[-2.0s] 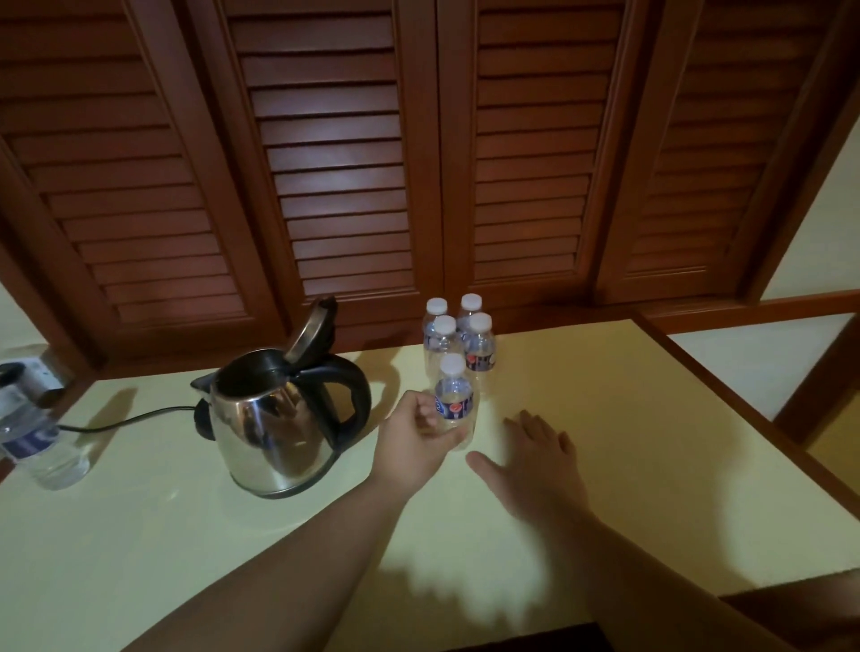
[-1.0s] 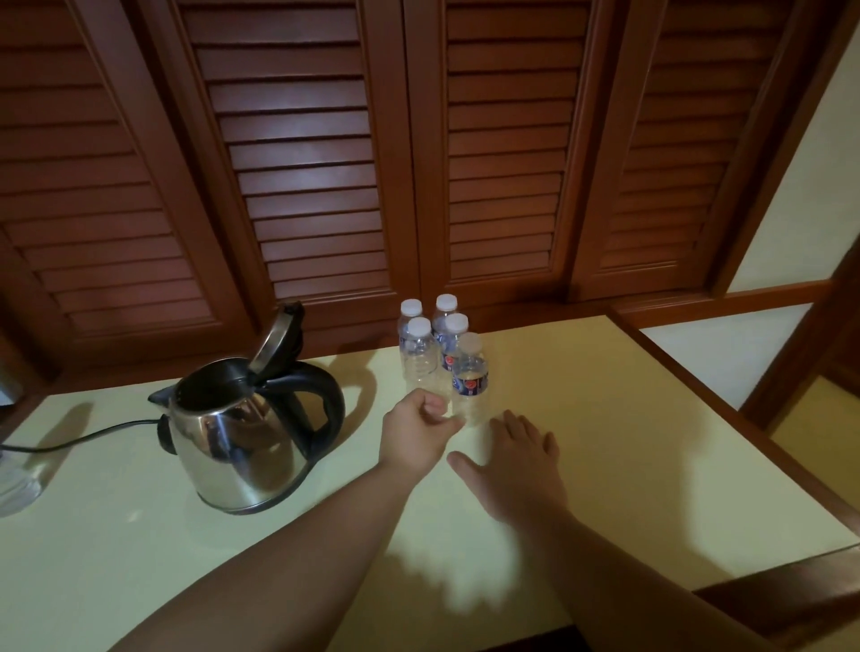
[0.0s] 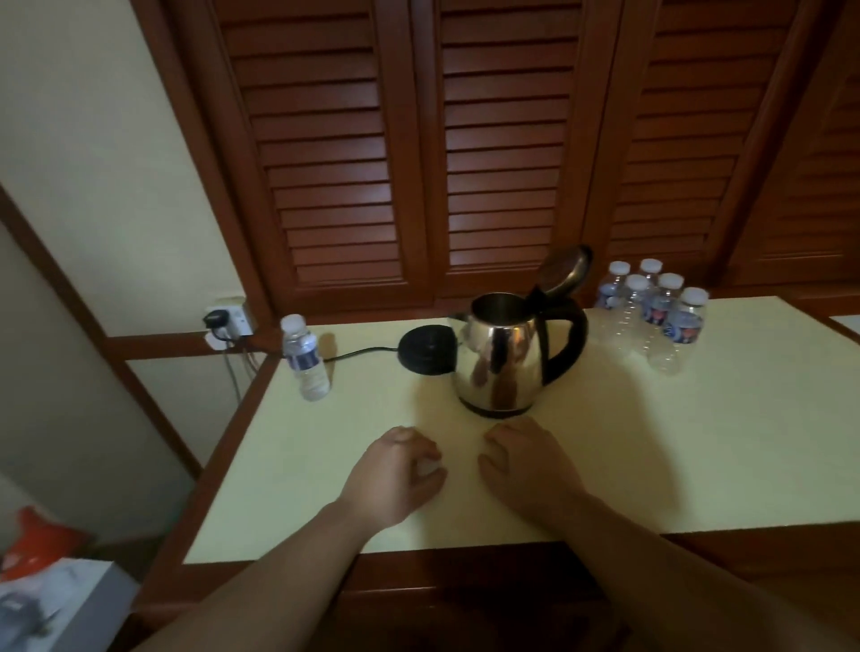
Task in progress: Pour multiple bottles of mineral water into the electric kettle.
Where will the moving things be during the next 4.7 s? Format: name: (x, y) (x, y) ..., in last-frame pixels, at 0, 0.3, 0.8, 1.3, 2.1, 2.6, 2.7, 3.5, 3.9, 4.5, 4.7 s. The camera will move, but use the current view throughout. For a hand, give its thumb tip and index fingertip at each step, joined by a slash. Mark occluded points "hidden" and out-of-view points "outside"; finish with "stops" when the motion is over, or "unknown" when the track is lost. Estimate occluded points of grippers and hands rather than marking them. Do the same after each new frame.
small clear plastic water bottle: (305, 359) (305, 359) (311, 351) (361, 403) (358, 417) (365, 418) (365, 414) (400, 338) (439, 305) (440, 298) (440, 294)
white plastic bottle cap: (293, 323) (293, 323) (302, 322) (339, 369) (338, 379) (377, 366) (403, 396) (420, 435) (428, 453) stops
left hand: (442, 472)/(437, 458) (349, 458)/(337, 436) (324, 361)/(294, 340) (373, 429)/(365, 404) (367, 442)/(365, 415) (366, 442)/(359, 417) (367, 443)/(356, 411) (413, 359)/(397, 328) (447, 333)/(443, 291) (441, 322)/(445, 278) (439, 318)/(447, 277)
right hand: (483, 457)/(493, 449) (395, 457)/(413, 414) (396, 457)/(420, 412) (332, 364)/(361, 370) (319, 382)/(366, 375) (372, 370)/(374, 354) (395, 408)/(405, 391) (526, 431)/(547, 430) (544, 431)/(574, 388) stops

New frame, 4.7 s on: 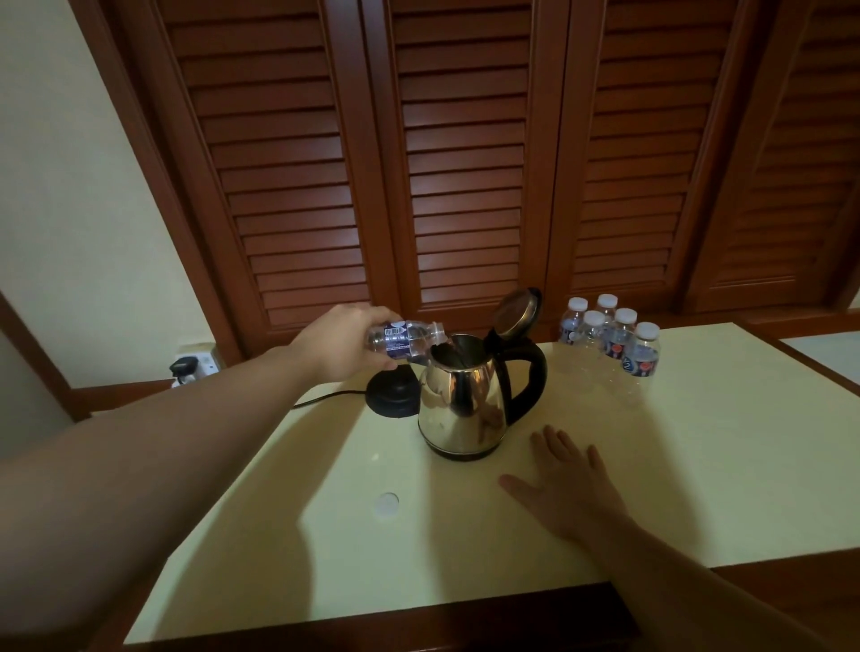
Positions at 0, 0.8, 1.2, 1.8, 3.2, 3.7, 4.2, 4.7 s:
small clear plastic water bottle: (396, 339) (396, 330) (400, 325) (413, 316) (293, 451) (295, 459) (321, 467) (398, 467)
white plastic bottle cap: (387, 504) (387, 504) (387, 504) (387, 504) hidden (334, 437) (358, 455) (442, 455)
left hand: (393, 364)/(400, 323) (392, 352)/(402, 311) (393, 347)/(407, 303) (397, 330)/(425, 299) (310, 470)/(289, 443) (307, 484)/(311, 441) (332, 492)/(343, 446) (405, 493)/(412, 444)
right hand: (506, 473)/(535, 427) (507, 471)/(536, 426) (508, 471)/(536, 426) (508, 470)/(536, 427) (367, 507)/(378, 486) (337, 448)/(344, 421) (365, 461)/(364, 455) (448, 469)/(442, 447)

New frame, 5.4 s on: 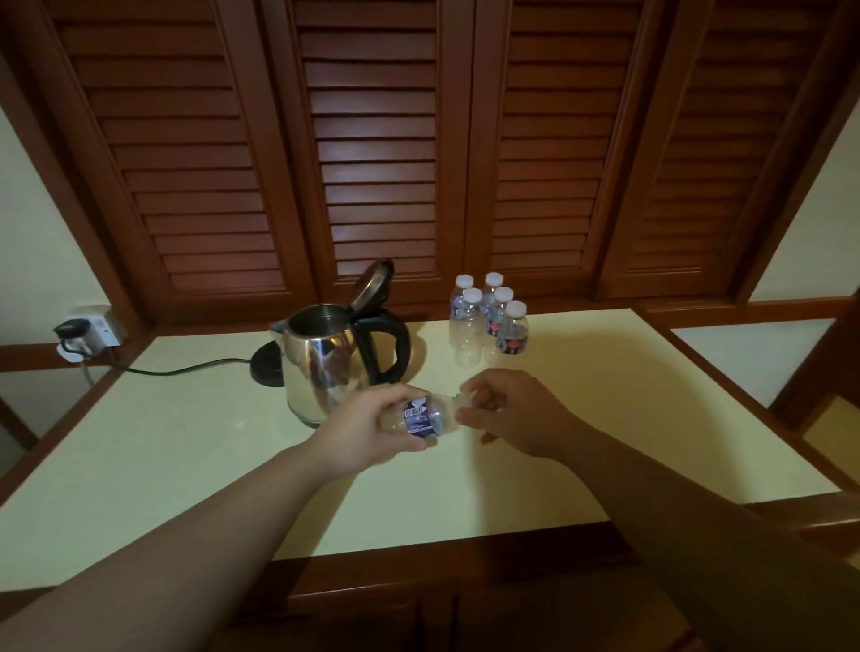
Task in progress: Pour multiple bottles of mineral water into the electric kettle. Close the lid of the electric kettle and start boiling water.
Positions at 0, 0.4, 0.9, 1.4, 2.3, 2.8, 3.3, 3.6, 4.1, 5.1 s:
small clear plastic water bottle: (422, 415) (455, 386) (474, 359) (477, 349) stops
white plastic bottle cap: (464, 403) (485, 361) (477, 325) (481, 314) stops
stainless steel electric kettle: (327, 366) (327, 366) (327, 366) (327, 366) (327, 366) (329, 366) (331, 365) (327, 366) (334, 367) (281, 323)
left hand: (427, 445)/(431, 403) (468, 412)/(455, 377) (489, 374)/(470, 351) (489, 368)/(463, 353) (314, 409)/(282, 400) (313, 391)/(298, 351) (308, 386)/(294, 341) (308, 386)/(294, 341) (317, 378)/(303, 331) (257, 316)/(247, 281)
right hand: (459, 404)/(465, 402) (495, 383)/(510, 389) (502, 414)/(531, 381) (500, 414)/(530, 383) (380, 348)/(386, 339) (316, 273)/(326, 259) (300, 320)/(296, 308) (293, 324)/(298, 298) (327, 354)/(366, 307) (271, 299)/(330, 263)

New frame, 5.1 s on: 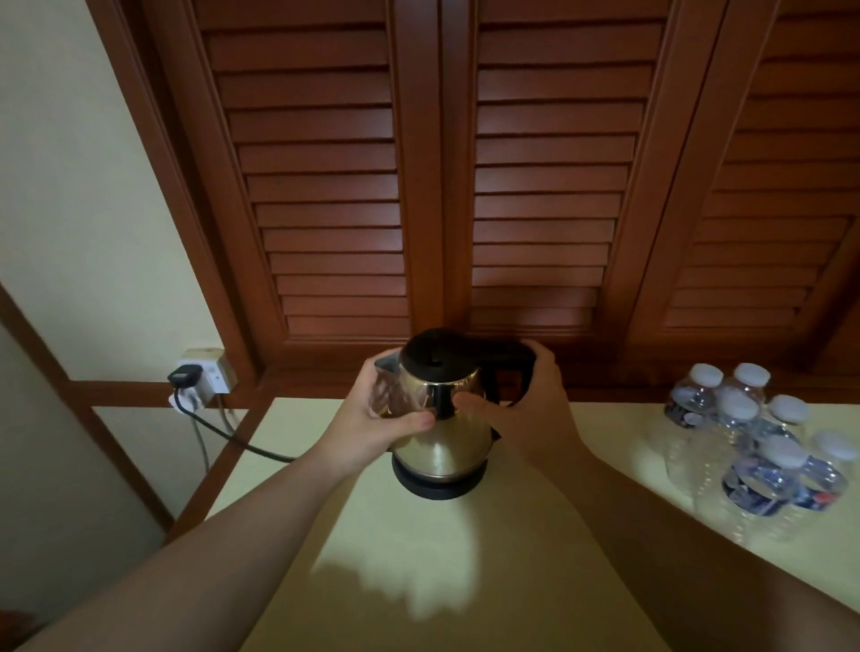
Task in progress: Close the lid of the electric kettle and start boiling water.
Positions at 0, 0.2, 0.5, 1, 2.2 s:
stainless steel electric kettle: (441, 411) (437, 410) (437, 418) (437, 422) (430, 461)
left hand: (433, 420)/(409, 359) (423, 419)/(403, 359) (423, 427)/(409, 365) (434, 439)/(411, 399) (427, 502)/(394, 426)
right hand: (462, 404)/(518, 339) (454, 401)/(513, 338) (457, 409)/(511, 344) (461, 420)/(518, 352) (459, 468)/(502, 385)

